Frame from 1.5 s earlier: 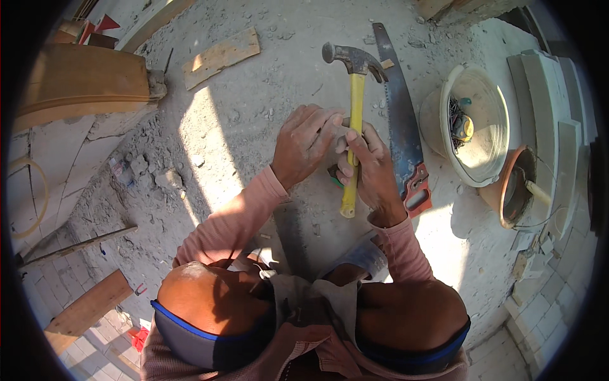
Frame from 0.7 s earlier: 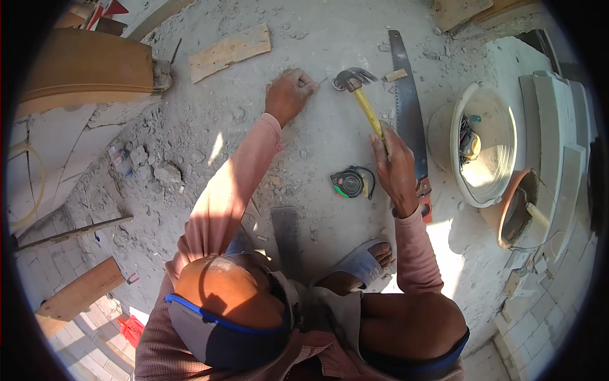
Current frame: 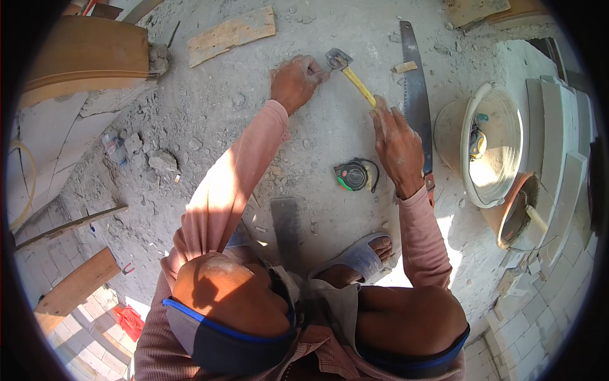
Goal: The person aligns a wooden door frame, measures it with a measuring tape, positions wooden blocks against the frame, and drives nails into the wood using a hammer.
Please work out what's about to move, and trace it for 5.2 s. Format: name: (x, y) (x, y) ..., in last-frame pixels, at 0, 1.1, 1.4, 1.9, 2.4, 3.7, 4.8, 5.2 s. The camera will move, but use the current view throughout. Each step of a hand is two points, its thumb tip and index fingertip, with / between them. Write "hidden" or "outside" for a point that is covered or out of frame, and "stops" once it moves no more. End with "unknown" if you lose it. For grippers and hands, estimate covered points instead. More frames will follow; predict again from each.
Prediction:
yellow-handled claw hammer: (366, 94) (400, 114) (395, 117) (404, 127) (399, 126) (384, 85) (369, 82) (386, 84)
left hand: (326, 77)/(316, 77) (326, 77)/(316, 74) (323, 70)/(316, 77) (263, 144)/(259, 138) (246, 207)/(242, 204) (329, 75)/(331, 51) (331, 75)/(331, 51) (327, 73)/(326, 49)
right hand: (376, 121)/(380, 100) (398, 138)/(403, 127) (394, 141)/(399, 130) (398, 147)/(401, 137) (392, 149)/(396, 142) (389, 110)/(395, 93) (378, 106)/(382, 86) (388, 108)/(394, 94)

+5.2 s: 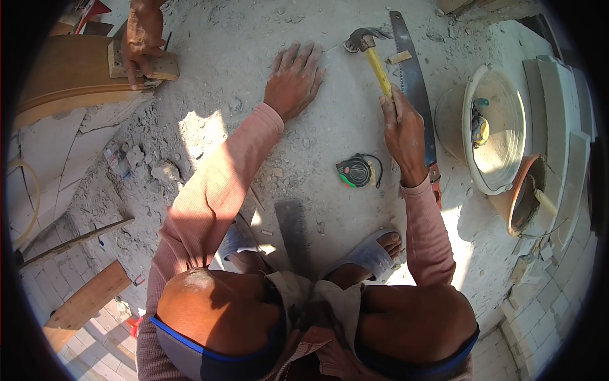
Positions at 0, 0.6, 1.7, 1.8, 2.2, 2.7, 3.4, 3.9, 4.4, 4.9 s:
yellow-handled claw hammer: (382, 76) (364, 73) (400, 93) (399, 93) (395, 88) (389, 84) (376, 77) (401, 110) (407, 117) (393, 124)
thin metal nail: hidden (329, 48) (332, 41) (340, 47) (345, 52) stops
thin metal nail: hidden hidden hidden hidden hidden hidden (334, 61) (316, 80) stops
left hand: (321, 70)/(318, 47) (323, 71)/(319, 47) (328, 49)/(323, 44) (333, 53)/(327, 47) (336, 56)/(332, 50) (329, 76)/(338, 53) (325, 75)/(333, 52) (220, 177)/(214, 179) (192, 246)/(191, 246) (206, 222)/(203, 221)
right hand: (386, 100)/(391, 85) (373, 100)/(377, 81) (402, 116)/(406, 104) (401, 117)/(406, 106) (396, 114)/(401, 104) (393, 109)/(399, 95) (387, 103)/(391, 85) (402, 135)/(407, 124) (401, 141)/(405, 136) (391, 149)/(393, 142)

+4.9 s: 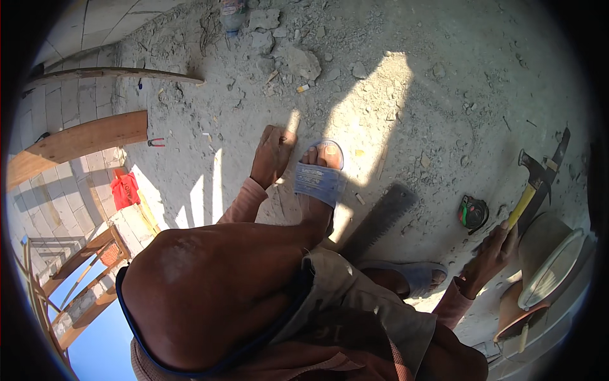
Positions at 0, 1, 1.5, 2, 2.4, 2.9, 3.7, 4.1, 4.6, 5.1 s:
yellow-handled claw hammer: (521, 207) (520, 190) (537, 208) (472, 198) (494, 219) (495, 261) (499, 295) (516, 162) (471, 84) outside
thin metal nail: (506, 123) (506, 123) (506, 123) (506, 123) (506, 123) (506, 123) (485, 53) (465, 15) outside outside
left hand: (293, 139)/(288, 135) (342, 255)/(339, 249) (343, 182)/(325, 178) (302, 177)/(291, 155) (308, 175)/(301, 156) (452, 101)/(450, 85) (494, 117)/(496, 104) (463, 8)/(464, 13) outside outside
right hand: (509, 223)/(507, 215) (508, 204)/(505, 197) (518, 210)/(514, 210) (464, 208)/(475, 199) (474, 230)/(480, 229) (483, 267)/(480, 265) (491, 309)/(486, 314) (500, 171)/(494, 174) (462, 91)/(456, 91) outside/(407, 5)

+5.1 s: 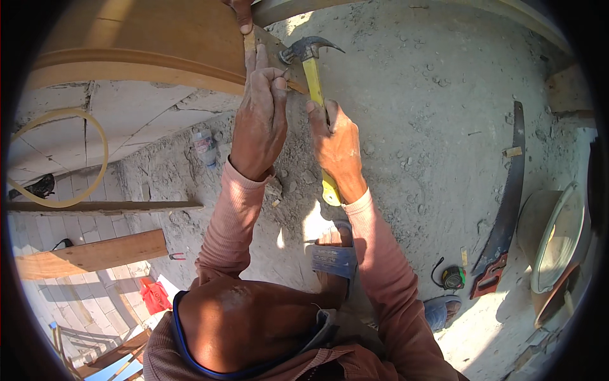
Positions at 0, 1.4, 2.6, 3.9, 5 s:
yellow-handled claw hammer: (317, 103) (348, 115) (377, 138) (404, 130) (404, 130)
short wooden plank block: (269, 50) (269, 50) (278, 64) (284, 82) (285, 64)
thin metal nail: (286, 73) (268, 52) hidden hidden hidden
left hand: (283, 83)/(278, 74) (260, 61)/(258, 50) (275, 34)/(271, 39) (270, 95)/(275, 79) (287, 56)/(291, 42)
right hand: (312, 107)/(321, 108) (341, 118)/(345, 125) (368, 149)/(367, 154) (302, 79)/(281, 92) (310, 63)/(285, 68)

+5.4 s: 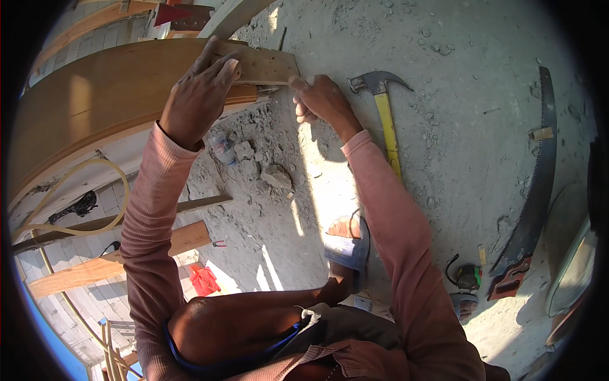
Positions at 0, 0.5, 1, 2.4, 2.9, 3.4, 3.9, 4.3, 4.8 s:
short wooden plank block: (260, 66) (254, 68) (257, 73) (251, 67) (246, 67) (239, 64) (243, 65) stops
left hand: (220, 75)/(230, 64) (222, 75)/(227, 68) (231, 85)/(232, 74) (219, 69)/(220, 52) (220, 71)/(219, 62) (212, 68)/(218, 50) (199, 44)/(208, 27) (230, 45)/(234, 41) (225, 53)/(229, 46)
right hand: (289, 77)/(295, 87) (287, 87)/(278, 47) (286, 96)/(281, 52) (284, 92)/(278, 44) (279, 96)/(285, 57) (264, 84)/(267, 50) (271, 85)/(255, 56) (264, 86)/(254, 55) (265, 85)/(256, 53)

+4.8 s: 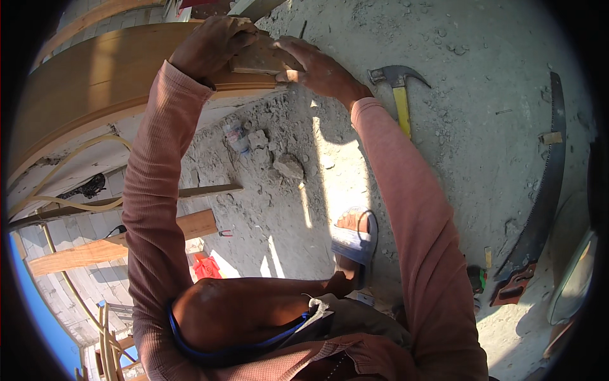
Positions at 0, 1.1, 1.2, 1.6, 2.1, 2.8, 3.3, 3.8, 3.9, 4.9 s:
yellow-handled claw hammer: (403, 116) (406, 138) (404, 140) (350, 109) (317, 81) (330, 112) (332, 97) (316, 81) (328, 77) (327, 82)
short wooden plank block: (264, 57) (277, 57) (277, 56) (276, 55) (275, 56) (277, 58) (278, 57) (278, 59) (280, 59) (282, 54)
left hand: (247, 40)/(250, 34) (249, 34)/(250, 32) (251, 32)/(252, 30) (249, 33)/(252, 30) (248, 36)/(251, 32) (248, 61)/(254, 26) (248, 64)/(258, 26) (253, 63)/(263, 18) (258, 62)/(267, 20) (248, 57)/(260, 9)
right hand: (283, 75)/(276, 43) (401, 115)/(411, 111) (392, 111)/(402, 111) (347, 79)/(344, 78) (307, 59)/(308, 65) (327, 85)/(324, 83) (338, 68)/(333, 74) (314, 59)/(320, 54) (324, 54)/(329, 50) (313, 65)/(331, 55)

